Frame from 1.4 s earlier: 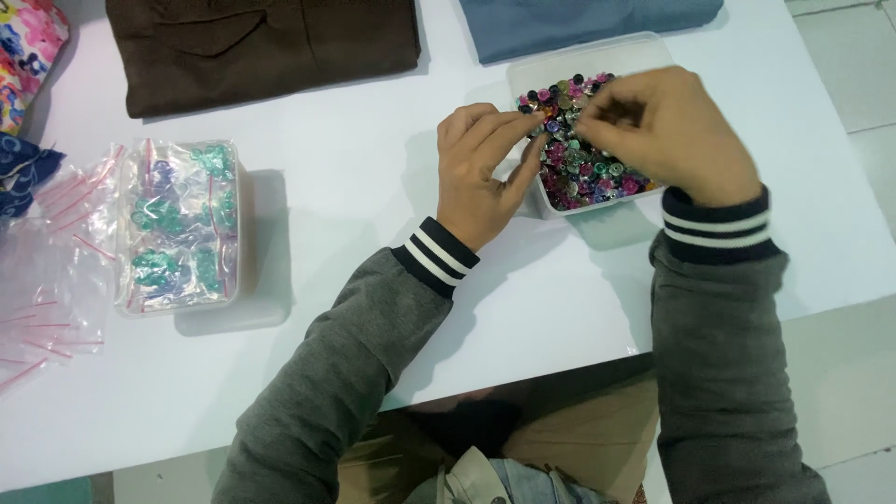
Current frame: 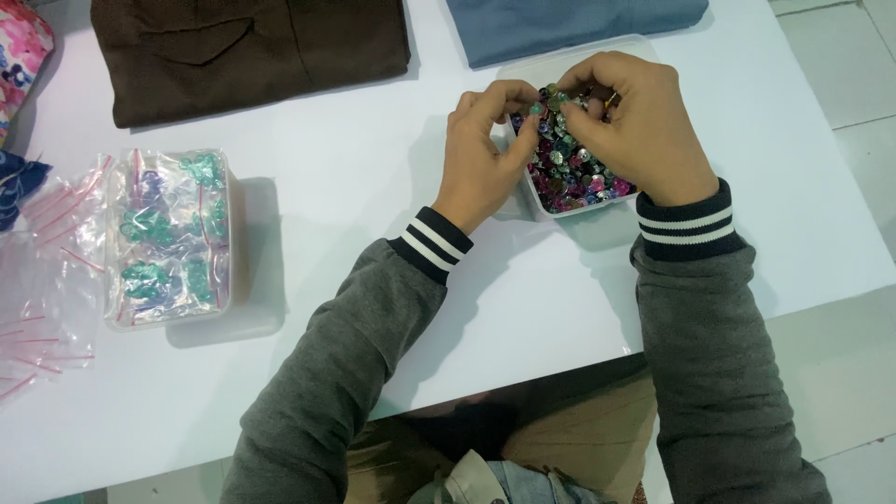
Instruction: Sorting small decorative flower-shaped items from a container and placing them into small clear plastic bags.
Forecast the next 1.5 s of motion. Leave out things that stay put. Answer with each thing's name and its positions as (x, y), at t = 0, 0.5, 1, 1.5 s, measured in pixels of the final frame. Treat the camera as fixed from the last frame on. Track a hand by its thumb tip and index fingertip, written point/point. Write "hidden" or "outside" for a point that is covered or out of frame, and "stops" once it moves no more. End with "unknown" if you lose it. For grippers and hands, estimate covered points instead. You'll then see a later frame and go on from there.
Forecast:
right hand: (571, 107)/(560, 95) (554, 106)/(542, 96) (550, 103)/(536, 89) (541, 108)/(531, 99)

